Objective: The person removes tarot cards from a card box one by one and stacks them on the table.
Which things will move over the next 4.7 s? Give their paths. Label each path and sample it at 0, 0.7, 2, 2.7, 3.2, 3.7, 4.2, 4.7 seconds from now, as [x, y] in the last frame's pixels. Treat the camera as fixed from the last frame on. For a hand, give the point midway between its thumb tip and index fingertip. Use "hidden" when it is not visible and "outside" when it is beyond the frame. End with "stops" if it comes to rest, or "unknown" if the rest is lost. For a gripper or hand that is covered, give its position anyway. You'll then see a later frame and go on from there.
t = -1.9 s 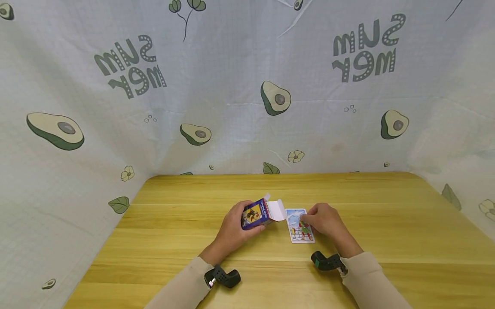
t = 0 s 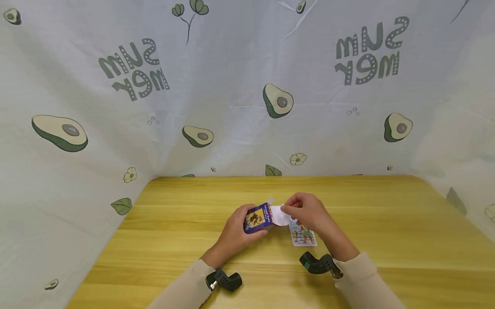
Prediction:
white tarot card with yellow stripes: hidden hidden [275, 215] [282, 213] [286, 211] [290, 208] [293, 204] [296, 203]
right hand: [294, 210] [285, 215] [289, 217] [299, 212] [304, 207] [312, 204] [319, 199] [318, 197]

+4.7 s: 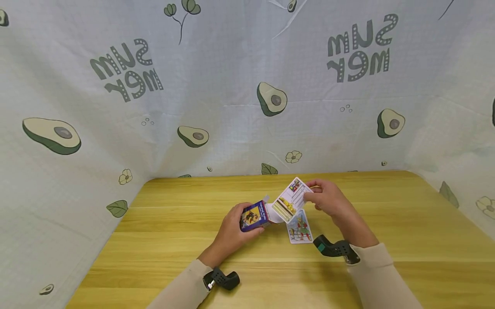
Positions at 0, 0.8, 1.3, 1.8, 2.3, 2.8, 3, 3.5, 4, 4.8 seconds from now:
white tarot card with yellow stripes: [292, 200] [293, 195] [297, 199] [297, 197] [299, 196] [305, 200] [305, 202] [301, 212] [299, 219] [298, 223]
right hand: [313, 193] [313, 191] [311, 188] [312, 187] [314, 192] [319, 195] [319, 198] [317, 209] [314, 217] [313, 219]

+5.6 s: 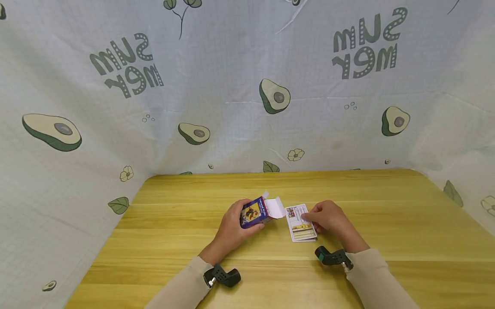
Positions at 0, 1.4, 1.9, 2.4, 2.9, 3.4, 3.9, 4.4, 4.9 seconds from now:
right hand: [317, 221] [317, 223] [317, 223] [314, 213] [303, 211] stops

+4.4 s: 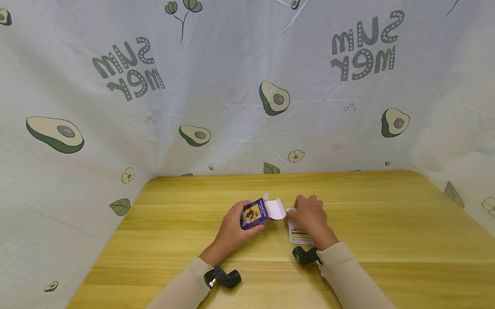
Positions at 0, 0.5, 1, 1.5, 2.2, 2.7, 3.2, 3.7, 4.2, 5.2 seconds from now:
tarot card with purple and orange figures: hidden hidden hidden hidden hidden hidden hidden [273, 211] [278, 209] [285, 204]
right hand: [301, 214] [302, 213] [302, 215] [302, 203] [289, 202] [283, 211] [282, 215] [285, 214] [293, 207] [308, 196]

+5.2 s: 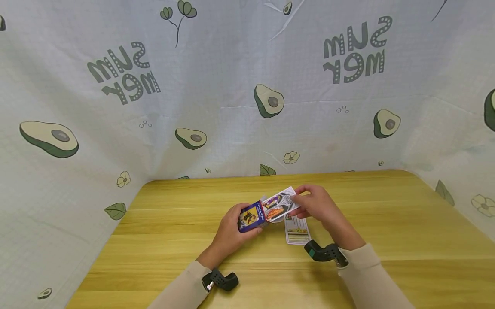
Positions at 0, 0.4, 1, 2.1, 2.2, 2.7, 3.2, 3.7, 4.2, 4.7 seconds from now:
tarot card with purple and orange figures: [281, 204] [286, 199] [294, 197] [303, 204] [303, 205] [303, 210] [302, 213] [300, 219] [297, 223] [297, 224]
right hand: [303, 196] [311, 193] [316, 193] [321, 193] [321, 194] [321, 199] [319, 204] [316, 212] [313, 215] [313, 216]

